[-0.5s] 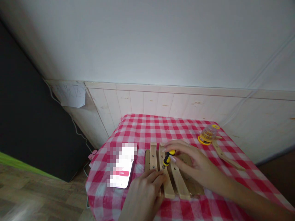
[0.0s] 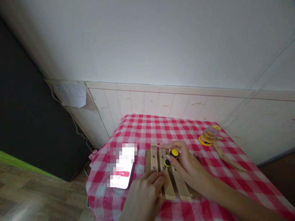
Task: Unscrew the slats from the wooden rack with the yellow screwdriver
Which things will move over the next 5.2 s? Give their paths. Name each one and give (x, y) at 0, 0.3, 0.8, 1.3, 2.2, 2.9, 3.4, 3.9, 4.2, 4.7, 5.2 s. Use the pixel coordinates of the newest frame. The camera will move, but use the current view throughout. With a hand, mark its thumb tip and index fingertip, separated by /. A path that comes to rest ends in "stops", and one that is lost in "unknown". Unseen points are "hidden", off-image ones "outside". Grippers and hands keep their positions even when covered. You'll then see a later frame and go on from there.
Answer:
right hand: (169, 154)/(169, 151) (171, 159)/(162, 153) (165, 155)/(164, 154) (168, 157)/(167, 159) (173, 158)/(165, 154) (172, 157)/(156, 149) (168, 155)/(164, 158) (174, 156)/(163, 152) (166, 159)/(164, 156) (172, 157)/(162, 155) (171, 157)/(159, 152)

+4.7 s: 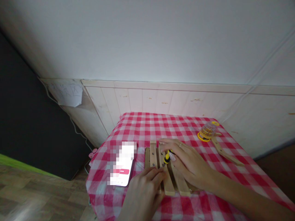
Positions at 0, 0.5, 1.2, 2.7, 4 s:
right hand: (171, 154)/(161, 152) (170, 153)/(158, 149) (170, 152)/(162, 149) (171, 155)/(163, 150) (170, 152)/(167, 156)

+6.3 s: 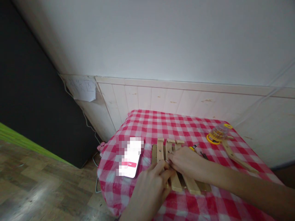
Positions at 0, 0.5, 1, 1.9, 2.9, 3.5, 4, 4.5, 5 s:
yellow and black screwdriver: hidden hidden (192, 149) (190, 148) hidden (216, 142) (178, 144) (165, 141) (166, 141)
left hand: (162, 180)/(175, 175) (161, 180)/(174, 173) (161, 180)/(174, 174) (160, 181)/(175, 174) (158, 182)/(173, 175) (160, 183)/(175, 174) (156, 179)/(163, 162) (156, 180)/(164, 162) (159, 179)/(163, 163)

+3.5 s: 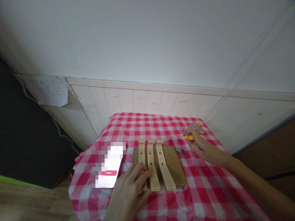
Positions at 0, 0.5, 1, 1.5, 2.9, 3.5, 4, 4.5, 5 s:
yellow and black screwdriver: (189, 138) (154, 144) (144, 143) (145, 143) (140, 144) (141, 143) (143, 143) (142, 143) (156, 125)
left hand: (141, 186)/(154, 174) (137, 183)/(143, 164) (137, 183)/(145, 164) (140, 182)/(144, 164) (140, 181)/(144, 165) (140, 181)/(144, 165) (140, 181)/(144, 160) stops
right hand: (187, 140)/(183, 138) (153, 139)/(153, 138) (143, 138)/(144, 141) (145, 136)/(146, 140) (142, 140)/(138, 139) (138, 138)/(137, 136) (141, 141)/(141, 143) (140, 140)/(139, 139) (157, 120)/(152, 117)

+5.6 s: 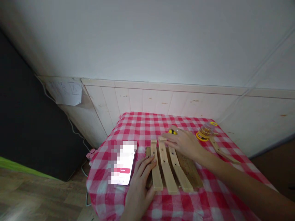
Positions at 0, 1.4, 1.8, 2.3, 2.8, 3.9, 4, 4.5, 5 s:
yellow and black screwdriver: (173, 131) (232, 136) (237, 133) (179, 144) (158, 142) (163, 140) (163, 140) (162, 140) (160, 142)
curved wooden slat: (165, 165) (227, 150) (225, 149) stops
right hand: (164, 139)/(163, 136) (224, 134)/(219, 133) (229, 133)/(227, 124) (179, 146)/(171, 138) (156, 140)/(155, 138) (163, 133)/(163, 135) (163, 133)/(163, 135) (162, 134)/(162, 136) (159, 139)/(157, 136)

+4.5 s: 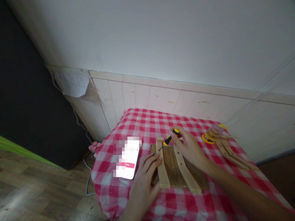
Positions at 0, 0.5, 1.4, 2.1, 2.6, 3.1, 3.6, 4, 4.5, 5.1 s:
yellow and black screwdriver: (170, 138) (168, 141) (165, 142) (164, 141) (163, 139) (162, 143) (164, 140) stops
right hand: (170, 132)/(170, 134) (167, 137)/(164, 133) (164, 136)/(162, 138) (163, 137)/(159, 136) (165, 137)/(158, 133) (162, 133)/(157, 131) (167, 136)/(160, 135) (162, 132)/(161, 133) (164, 133)/(157, 134) (167, 136)/(163, 135)

